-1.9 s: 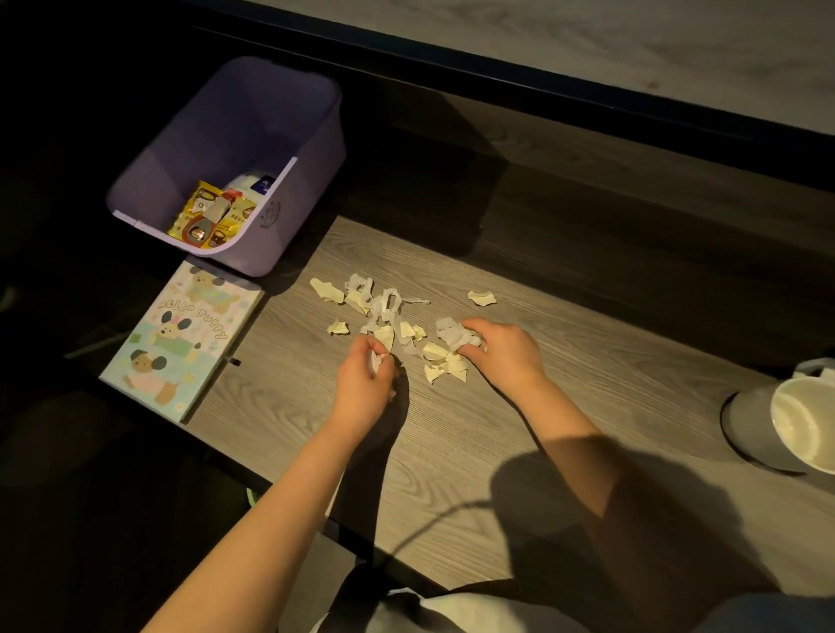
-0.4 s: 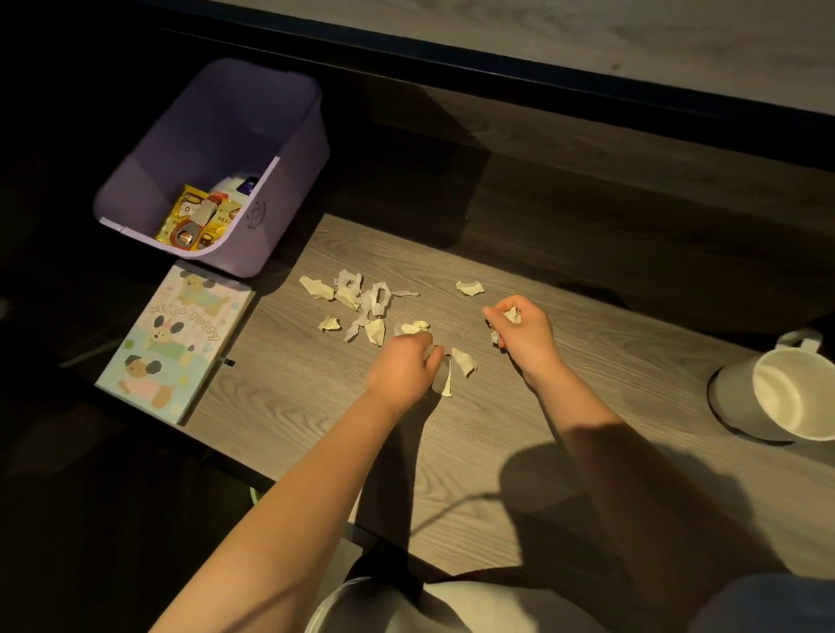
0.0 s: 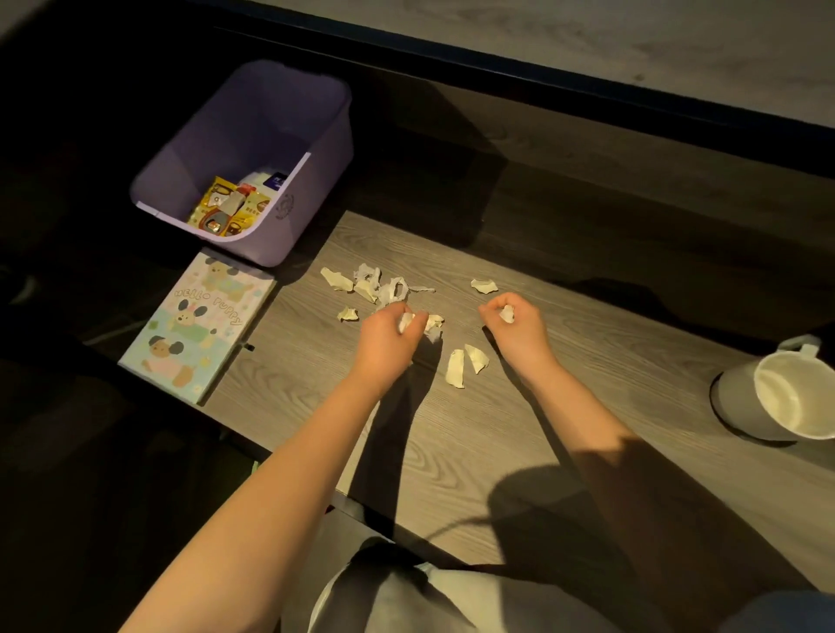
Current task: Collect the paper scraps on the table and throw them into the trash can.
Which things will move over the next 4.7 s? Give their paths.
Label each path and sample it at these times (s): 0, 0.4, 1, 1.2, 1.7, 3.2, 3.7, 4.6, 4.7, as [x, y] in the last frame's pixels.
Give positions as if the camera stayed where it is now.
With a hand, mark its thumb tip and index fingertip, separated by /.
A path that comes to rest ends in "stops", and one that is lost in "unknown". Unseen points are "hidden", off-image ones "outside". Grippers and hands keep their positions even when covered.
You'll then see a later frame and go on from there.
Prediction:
bunch of white and yellow paper scraps: [406, 321] [295, 352] [58, 545] [81, 567] [205, 536] hidden hidden hidden hidden
bunch of white and yellow paper scraps: [508, 313] [409, 324] [163, 471] [161, 495] [259, 495] hidden hidden hidden hidden
left hand: [423, 312]/[415, 330] [316, 333]/[300, 367] [82, 516]/[69, 546] [99, 544]/[95, 568] [214, 524]/[215, 546] [277, 481]/[253, 466] [253, 497]/[236, 483] [97, 520]/[61, 501] [105, 494]/[71, 471]
right hand: [480, 306]/[480, 311] [376, 313]/[386, 337] [136, 482]/[147, 493] [144, 510]/[152, 515] [256, 507]/[259, 495] [286, 470]/[277, 448] [273, 473]/[266, 451] [130, 507]/[116, 474] [147, 490]/[133, 458]

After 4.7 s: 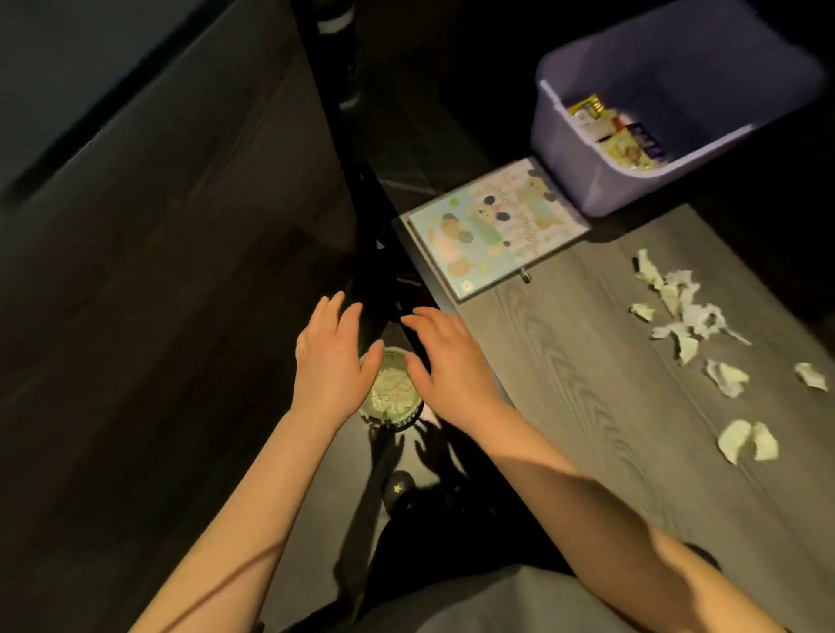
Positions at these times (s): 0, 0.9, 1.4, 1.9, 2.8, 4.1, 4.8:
bunch of pale yellow paper scraps: [748, 441] [748, 441] [759, 429] [753, 408] [741, 364] [386, 411] [392, 383]
bunch of white and yellow paper scraps: [682, 342] [682, 342] [683, 344] [673, 336] [643, 321] [325, 421] [352, 401]
left hand: [379, 337]/[356, 297] [668, 372]/[655, 320] [684, 347]/[664, 322] [661, 339]/[661, 344] [644, 320]/[646, 306] [323, 423]/[332, 417] [350, 402]/[355, 399]
right hand: [410, 357]/[406, 319] [724, 434]/[788, 423] [748, 435]/[760, 438] [706, 365]/[729, 354] [734, 355]/[721, 355] [379, 410]/[386, 414] [393, 388]/[394, 385]

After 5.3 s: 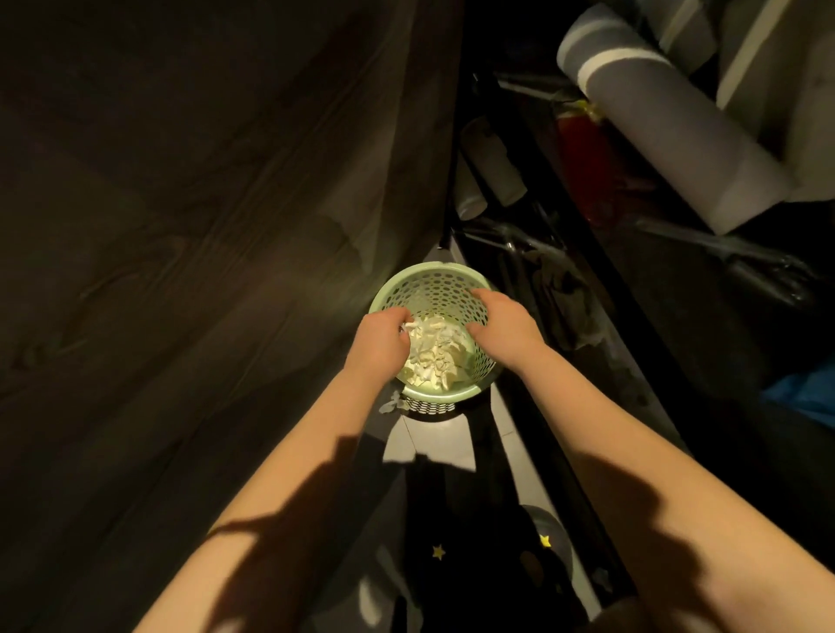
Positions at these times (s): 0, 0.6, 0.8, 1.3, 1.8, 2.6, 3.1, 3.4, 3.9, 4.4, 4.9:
left hand: [401, 327]/[409, 321] [432, 342]/[419, 298] [422, 338]/[408, 298] [388, 136]/outside unknown
right hand: [469, 322]/[473, 284] [479, 342]/[477, 305] [479, 330]/[480, 290] [623, 189]/[639, 64] unknown

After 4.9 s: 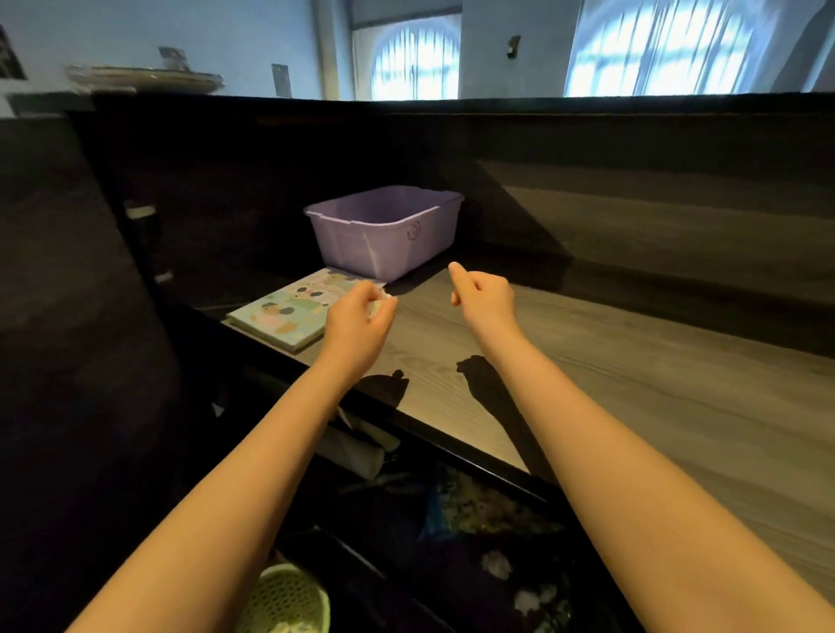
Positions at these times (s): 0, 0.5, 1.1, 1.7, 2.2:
bunch of white and yellow paper scraps: [381, 295] [119, 512] outside outside outside
left hand: [389, 295]/[386, 312] [148, 489]/[134, 519] outside outside outside
right hand: [451, 263]/[451, 301] [204, 442]/[237, 481] [236, 617]/[249, 611] [289, 608]/[278, 607] outside/[266, 599]

